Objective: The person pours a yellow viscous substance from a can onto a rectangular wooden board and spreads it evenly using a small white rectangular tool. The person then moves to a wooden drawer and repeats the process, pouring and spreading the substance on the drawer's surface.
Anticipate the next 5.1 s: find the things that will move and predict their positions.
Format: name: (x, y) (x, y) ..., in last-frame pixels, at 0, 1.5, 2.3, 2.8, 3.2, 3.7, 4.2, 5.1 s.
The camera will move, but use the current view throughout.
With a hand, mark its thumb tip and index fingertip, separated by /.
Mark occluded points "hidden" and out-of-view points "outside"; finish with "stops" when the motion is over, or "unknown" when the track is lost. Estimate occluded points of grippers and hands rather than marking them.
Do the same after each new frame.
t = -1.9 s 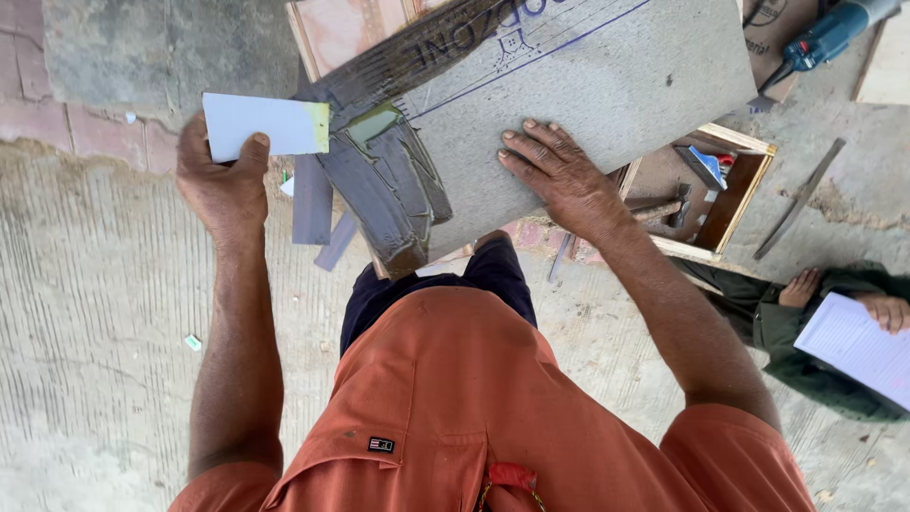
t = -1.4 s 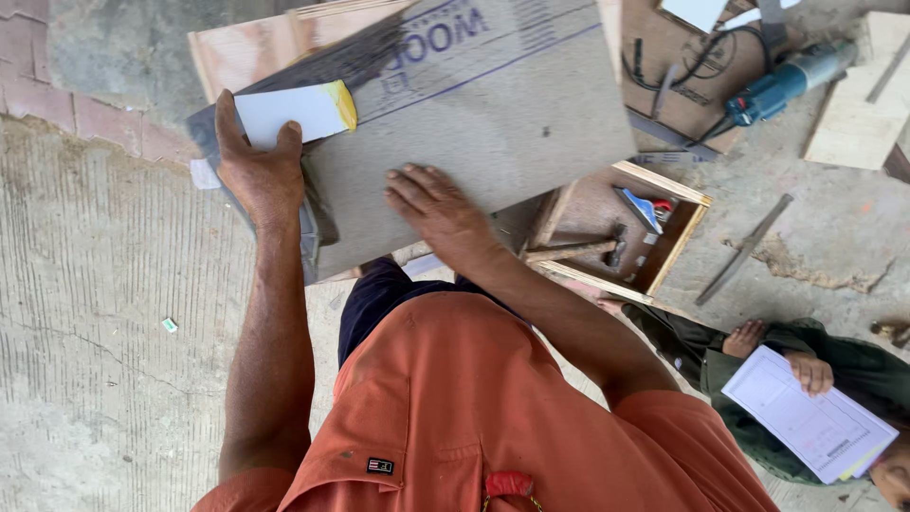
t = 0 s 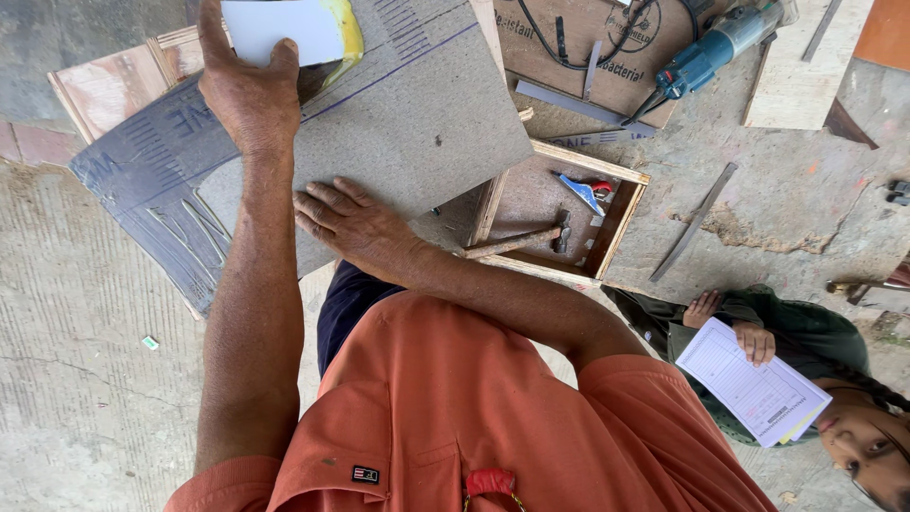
small white rectangular spreader card: (289, 31) (329, 38) (320, 33) (320, 31) (313, 30) (309, 28) (305, 25) (307, 19)
left hand: (285, 38)/outside outside/(269, 18) (299, 6)/outside (299, 7)/outside (299, 6)/outside (298, 8)/outside (298, 13)/outside (298, 14)/outside
right hand: (325, 239)/(296, 211) (422, 179)/(372, 149) (422, 176)/(374, 151) (424, 180)/(373, 151) (424, 181)/(374, 152) (421, 183)/(374, 154) (415, 181)/(373, 154) (404, 179)/(367, 155)

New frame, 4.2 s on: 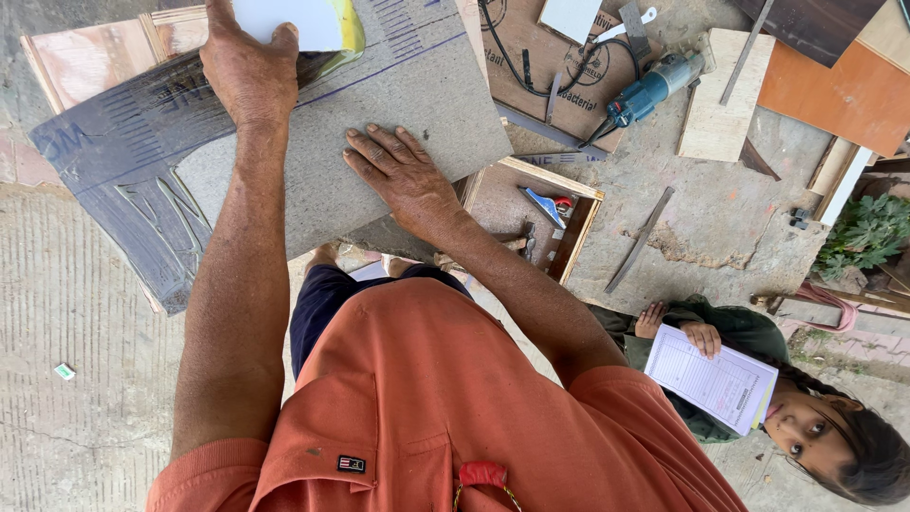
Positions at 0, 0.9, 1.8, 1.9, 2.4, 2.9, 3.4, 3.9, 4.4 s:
small white rectangular spreader card: (296, 23) (297, 19) (284, 17) (284, 17) (237, 39) (225, 118) (152, 181) (166, 223) (245, 264)
left hand: (290, 11)/outside (289, 14)/outside (278, 14)/outside (281, 11)/outside (228, 52)/(214, 45) (215, 130)/(211, 116) (145, 192)/(141, 188) (153, 221)/(153, 227) (213, 268)/(231, 271)
right hand: (388, 182)/(348, 153) (377, 180)/(343, 154) (351, 185)/(327, 155) (353, 184)/(329, 155) (361, 184)/(336, 155) (399, 174)/(349, 152) (413, 181)/(362, 150) (427, 181)/(375, 144) (430, 181)/(378, 145)

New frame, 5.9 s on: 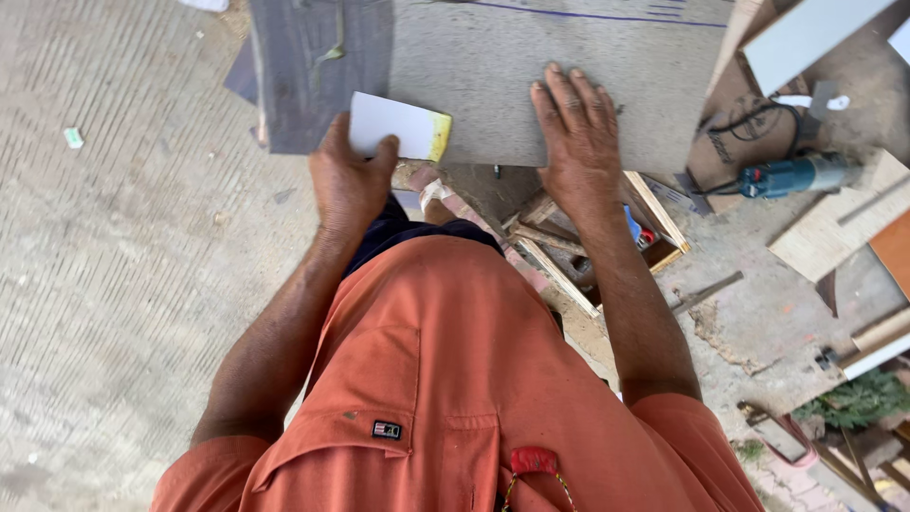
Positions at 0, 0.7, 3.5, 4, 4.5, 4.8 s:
small white rectangular spreader card: (400, 128) (270, 131) outside (419, 110) (397, 122) (360, 99)
left hand: (391, 139)/(361, 112) (268, 139)/(245, 123) outside (388, 104)/(402, 112) (379, 126)/(392, 134) (340, 114)/(347, 113)
right hand: (550, 157)/(535, 92) (553, 152)/(533, 93) (512, 148)/(512, 86) (525, 147)/(521, 82) (522, 149)/(520, 83) (524, 139)/(516, 84)

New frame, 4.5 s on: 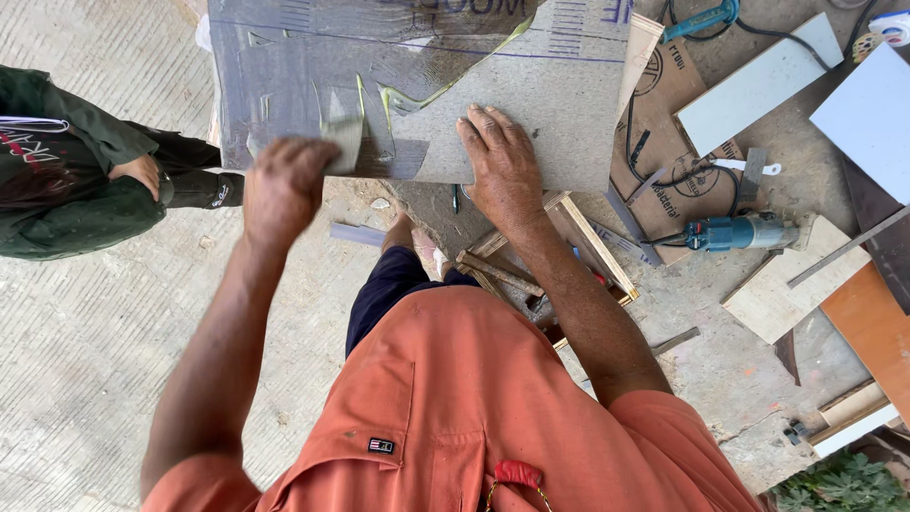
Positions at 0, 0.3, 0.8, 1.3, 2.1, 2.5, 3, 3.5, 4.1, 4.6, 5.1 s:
small white rectangular spreader card: (341, 144) (300, 116) (308, 113) (310, 117) (348, 119) (396, 159) (182, 48) (379, 36) (527, 30) (416, 30) (559, 15)
left hand: (323, 145)/(335, 154) (279, 127)/(286, 126) (276, 147)/(295, 134) (283, 152)/(300, 139) (324, 120)/(329, 118) (380, 157)/(376, 158) (172, 40)/(137, 19) (361, 29)/outside (518, 26)/outside (404, 21)/outside outside
right hand: (467, 184)/(461, 122) (468, 175)/(456, 122) (529, 169)/(577, 111) (562, 152)/(626, 108) (575, 147)/(636, 101) (576, 149)/(639, 102) (571, 146)/(633, 99) (562, 152)/(629, 103) (548, 147)/(613, 102) (543, 144)/(611, 100) (540, 145)/(606, 102)

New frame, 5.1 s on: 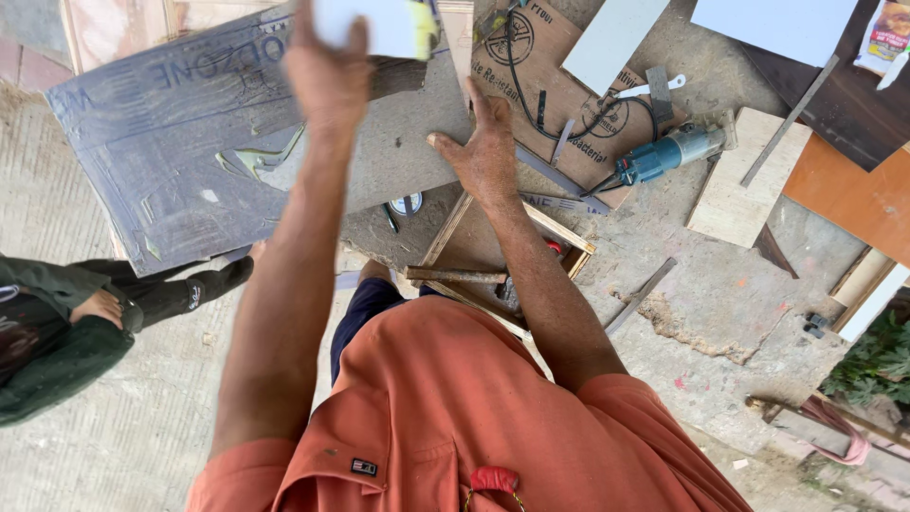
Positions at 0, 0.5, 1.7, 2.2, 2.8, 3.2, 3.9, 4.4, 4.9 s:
small white rectangular spreader card: (374, 24) (347, 45) (378, 15) (230, 107) (314, 90) (249, 133) (289, 176) (130, 194) (111, 271)
left hand: (359, 11)/outside (334, 34)/outside (375, 1)/outside (217, 107)/(176, 80) (304, 102)/(294, 95) (233, 137)/(226, 135) (274, 193)/(281, 189) (123, 209)/(74, 187) (109, 278)/(83, 273)
right hand: (428, 142)/(471, 81) (430, 143)/(471, 81) (434, 140)/(475, 77) (432, 140)/(471, 77) (431, 139)/(470, 76) (435, 135)/(474, 71) (450, 132)/(485, 69) (458, 131)/(491, 67) (467, 126)/(501, 63)

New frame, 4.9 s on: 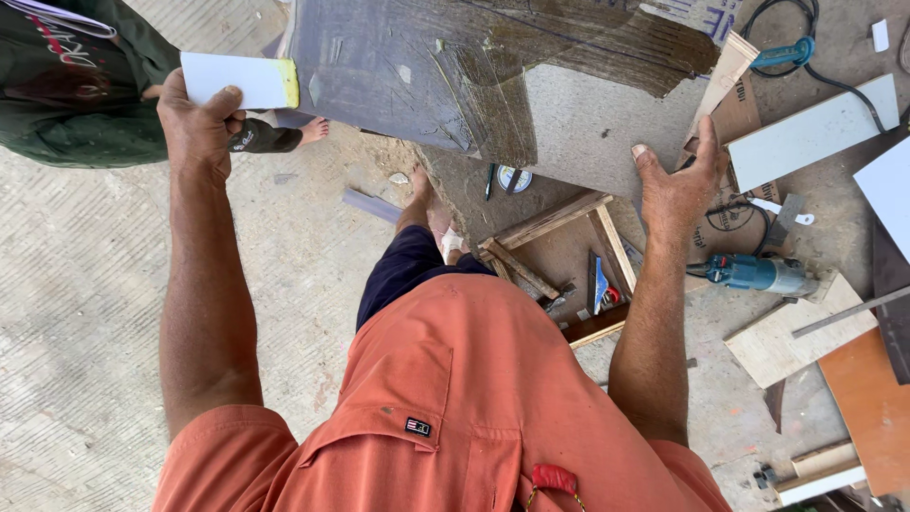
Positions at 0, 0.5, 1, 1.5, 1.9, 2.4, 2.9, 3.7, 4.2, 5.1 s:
small white rectangular spreader card: (240, 81) (461, 136) (296, 51) (331, 61) (573, 118) (531, 57) (370, 40) (628, 66) (659, 43) hidden
left hand: (236, 86)/(214, 66) (450, 146)/(438, 119) (292, 62)/(270, 38) (322, 68)/(289, 19) (547, 114)/(544, 84) (507, 67)/(515, 55) (364, 66)/(336, 26) (616, 56)/(617, 4) (654, 33)/outside (637, 101)/(652, 108)
right hand: (636, 153)/(707, 118) (624, 156)/(697, 122) (621, 152)/(694, 117) (621, 154)/(690, 121) (611, 152)/(689, 116) (625, 142)/(685, 113) (628, 149)/(685, 116) (615, 143)/(679, 113) (614, 147)/(674, 120) (614, 175)/(683, 160)

